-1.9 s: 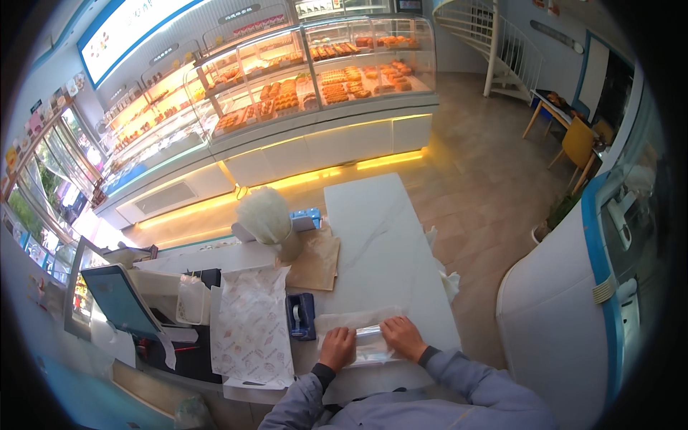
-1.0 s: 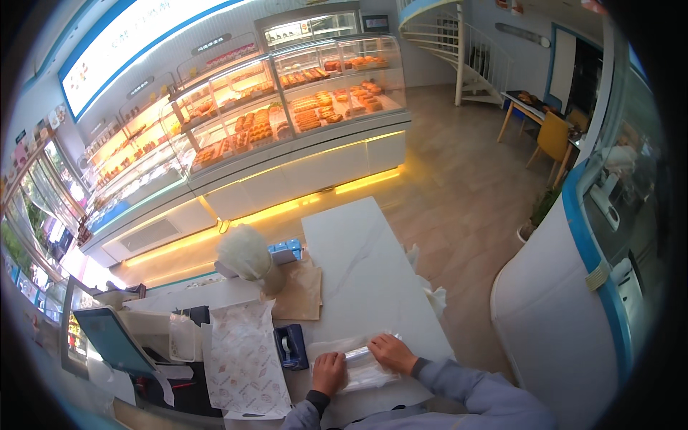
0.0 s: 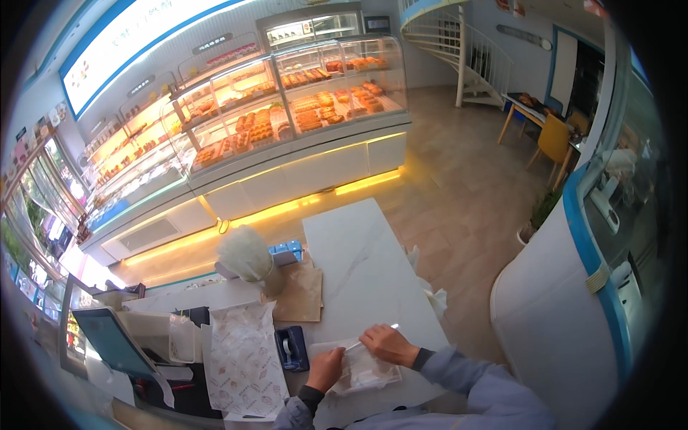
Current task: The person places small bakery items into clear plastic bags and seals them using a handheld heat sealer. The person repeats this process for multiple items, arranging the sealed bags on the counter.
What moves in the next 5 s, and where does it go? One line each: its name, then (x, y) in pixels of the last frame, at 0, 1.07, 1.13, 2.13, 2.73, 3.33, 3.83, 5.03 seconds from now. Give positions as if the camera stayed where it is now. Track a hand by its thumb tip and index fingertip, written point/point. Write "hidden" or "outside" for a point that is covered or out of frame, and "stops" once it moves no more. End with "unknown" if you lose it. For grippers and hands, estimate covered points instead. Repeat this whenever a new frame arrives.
clear plastic bag: (357, 344) (366, 385) (365, 384) (358, 349) (301, 301) (275, 294) (268, 268) (263, 268)
left hand: (342, 359)/(344, 353) (340, 408)/(345, 401) (339, 403)/(340, 397) (334, 374)/(339, 373) (278, 305)/(277, 298) (269, 284)/(267, 277) (268, 282)/(267, 280) (267, 273)/(264, 274)
right hand: (369, 344)/(366, 340) (392, 370)/(389, 372) (391, 368)/(388, 369) (376, 326)/(370, 313) (279, 305)/(273, 301) (267, 282)/(262, 280) (262, 274)/(262, 262) (260, 262)/(261, 255)

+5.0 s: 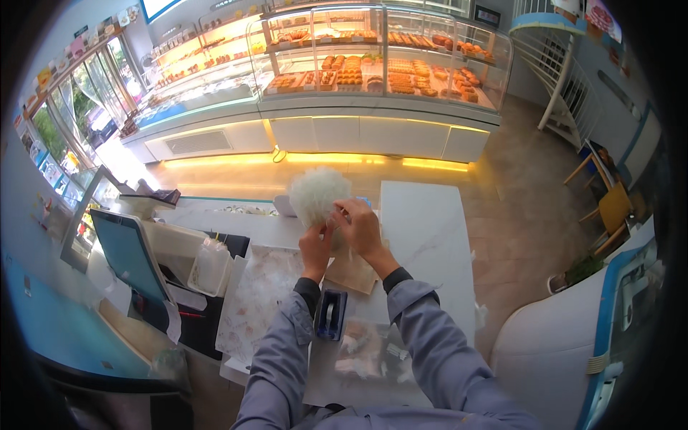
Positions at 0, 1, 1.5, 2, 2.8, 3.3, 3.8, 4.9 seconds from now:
clear plastic bag: hidden (380, 346) (385, 354) (391, 364) (381, 334) (377, 324) (376, 326) (405, 329)
left hand: (331, 226)/(327, 225) (369, 375)/(370, 368) (364, 379)/(369, 365) (370, 368)/(367, 359) (333, 323)/(339, 329) (318, 310)/(324, 322) (330, 317)/(326, 308) (382, 319)/(387, 310)
right hand: (333, 214)/(336, 206) (396, 377)/(395, 373) (397, 382)/(397, 383) (409, 364)/(413, 350) (424, 314)/(421, 319) (427, 309)/(421, 306) (420, 313)/(416, 310) (425, 314)/(427, 312)

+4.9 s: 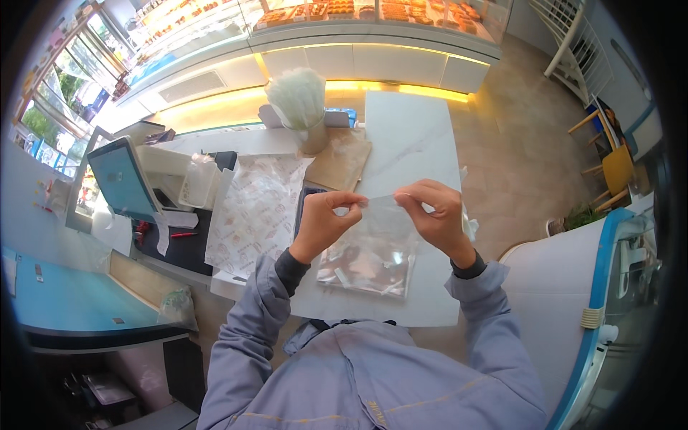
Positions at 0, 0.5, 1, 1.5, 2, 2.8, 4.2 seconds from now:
clear plastic bag: (378, 217) (385, 219) (415, 208) (395, 233) (377, 253) (379, 244) (371, 270)
left hand: (356, 208)/(361, 200) (337, 209)/(343, 201) (316, 204)/(321, 198) (369, 226)/(367, 221) (367, 248)/(367, 247) (364, 270)/(374, 257) (344, 277)/(340, 273)
right hand: (397, 197)/(399, 195) (428, 203)/(430, 202) (484, 199)/(485, 200) (436, 210)/(436, 205) (387, 242)/(380, 237) (408, 266)/(402, 256) (399, 274)/(405, 270)

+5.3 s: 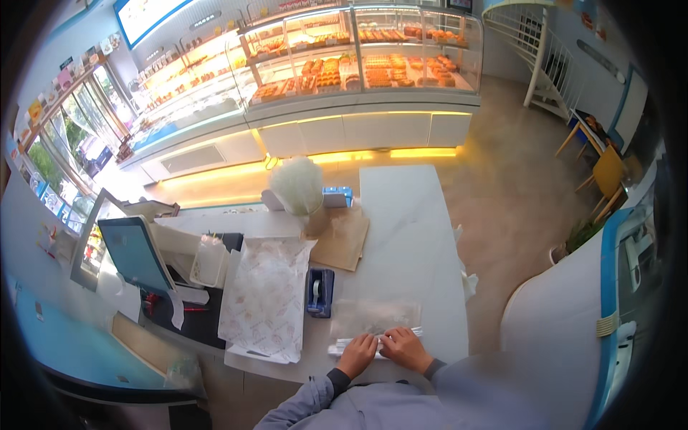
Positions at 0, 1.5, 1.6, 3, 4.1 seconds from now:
clear plastic bag: (377, 339) (383, 329) (384, 329) (382, 323) (381, 315)
left hand: (373, 348)/(375, 340) (363, 337)/(361, 334) (363, 335)/(361, 333) (367, 332)/(369, 324) (370, 325)/(371, 316)
right hand: (385, 347)/(386, 342) (408, 335)/(408, 328) (409, 333)/(408, 327) (404, 328)/(402, 320) (398, 321)/(399, 318)

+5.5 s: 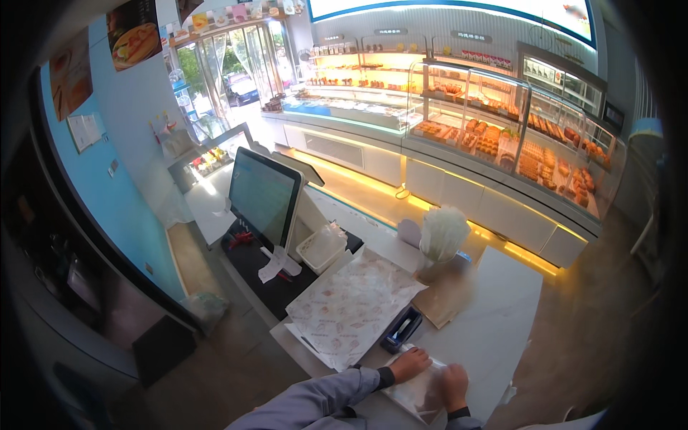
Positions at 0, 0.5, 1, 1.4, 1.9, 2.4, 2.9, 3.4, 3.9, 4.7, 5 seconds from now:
clear plastic bag: (433, 363) (422, 397) (409, 408) (408, 410) (406, 408) (406, 411) (407, 409) (422, 401) (425, 393) (419, 399) (414, 401)
left hand: (421, 368)/(425, 363) (404, 398)/(412, 392) (397, 415)/(409, 403) (391, 413)/(399, 407) (396, 413)/(402, 408) (393, 414)/(406, 405) (390, 407)/(395, 406) (406, 408)/(408, 413) (406, 404)/(413, 409) (413, 404)/(415, 413) (417, 401)/(418, 413)
right hand: (441, 376)/(443, 372) (427, 403)/(430, 400) (409, 416)/(412, 408) (418, 416)/(415, 411) (410, 414)/(412, 410) (403, 417)/(409, 413) (419, 417)/(421, 415) (455, 385)/(454, 387) (437, 395)/(451, 371) (453, 377)/(461, 367) (417, 395)/(409, 392)

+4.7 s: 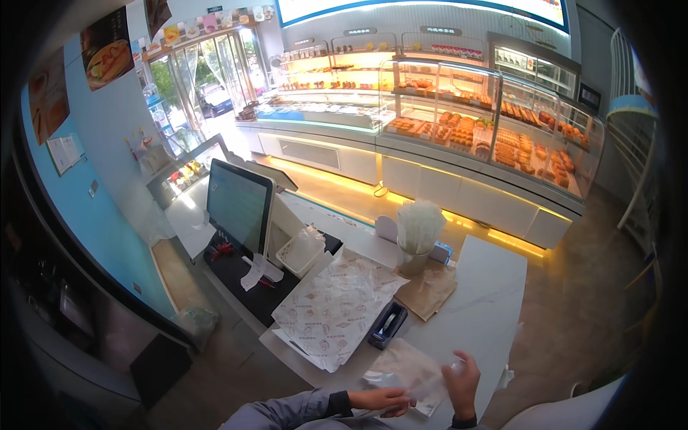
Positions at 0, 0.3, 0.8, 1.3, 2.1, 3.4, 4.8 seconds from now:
clear plastic bag: (414, 392) (409, 394) (420, 387) (432, 376) (458, 372) (415, 281) (412, 249)
left hand: (409, 397)/(412, 406) (411, 394)/(414, 406) (413, 400)/(415, 410) (419, 390)/(421, 402) (418, 409)/(421, 419) (409, 267)/(411, 253) (406, 260)/(406, 258)
right hand: (445, 367)/(452, 356) (410, 388)/(403, 385) (444, 367)/(433, 374) (449, 359)/(429, 364) (462, 364)/(439, 373) (418, 262)/(418, 255) (414, 262)/(415, 252)

